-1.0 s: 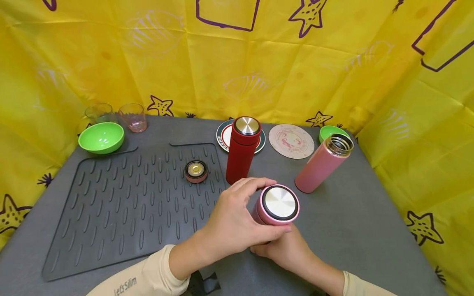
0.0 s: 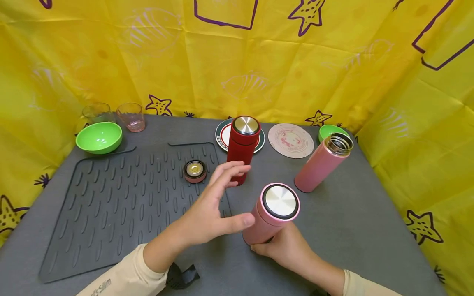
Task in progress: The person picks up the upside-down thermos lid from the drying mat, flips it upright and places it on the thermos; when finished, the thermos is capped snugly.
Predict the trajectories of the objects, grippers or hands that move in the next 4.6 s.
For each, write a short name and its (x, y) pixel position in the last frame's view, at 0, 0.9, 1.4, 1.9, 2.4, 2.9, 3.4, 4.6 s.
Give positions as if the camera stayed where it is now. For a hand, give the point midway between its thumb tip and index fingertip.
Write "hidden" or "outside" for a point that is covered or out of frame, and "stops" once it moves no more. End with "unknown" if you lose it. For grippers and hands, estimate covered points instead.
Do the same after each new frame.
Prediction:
pink thermos with lid: (269, 216) (283, 162) (282, 155) stops
pink thermos lid with steel top: (195, 171) (195, 171) (195, 171) (193, 170) (193, 170) (211, 198) (226, 212) (233, 214)
left hand: (250, 192) (192, 204) (191, 199) (190, 168) (190, 171) (210, 201) (229, 214) (237, 219)
right hand: (253, 238) (269, 186) (268, 177) (273, 200) (255, 222) (226, 217) (223, 218) (238, 211)

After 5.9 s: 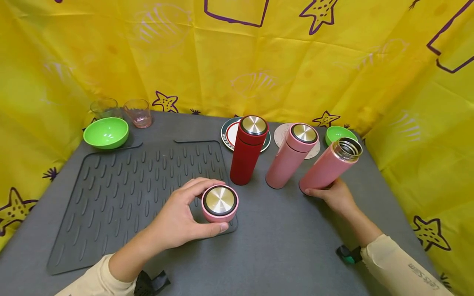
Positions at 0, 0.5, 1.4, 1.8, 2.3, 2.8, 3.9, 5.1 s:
pink thermos body: (330, 166) (317, 193) (275, 230) (273, 237) (273, 234) stops
pink thermos lid with steel top: (220, 203) (222, 203) (257, 202) (291, 209) (293, 213) (291, 216) stops
left hand: (223, 209) (226, 210) (261, 210) (294, 217) (295, 218) (291, 218) (290, 218) (294, 220)
right hand: (311, 182) (296, 210) (258, 242) (259, 244) (260, 243) (259, 246) (260, 245) (262, 236)

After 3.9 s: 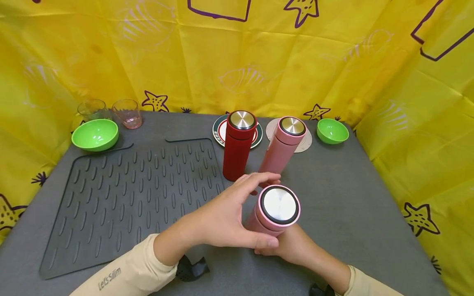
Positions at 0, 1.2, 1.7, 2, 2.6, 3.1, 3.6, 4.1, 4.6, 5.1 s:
right hand: (252, 239) (254, 230) (254, 231) (253, 230) (255, 229) (254, 233) stops

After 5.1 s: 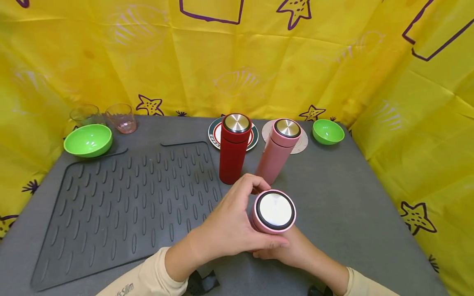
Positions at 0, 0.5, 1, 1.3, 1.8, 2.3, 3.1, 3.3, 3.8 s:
pink thermos body: (261, 229) (260, 228) (260, 230) (261, 228) (260, 232) (263, 228) (305, 177) (311, 166) hidden
pink thermos lid with steel top: (274, 211) (274, 212) (274, 212) (274, 211) (274, 212) (274, 211) (322, 155) (330, 143) hidden
left hand: (276, 217) (273, 215) (272, 213) (275, 217) (272, 215) (246, 192) (205, 242) (202, 246) unknown
right hand: (252, 239) (251, 242) (250, 241) (250, 242) (250, 240) (252, 240) (289, 198) (296, 187) unknown

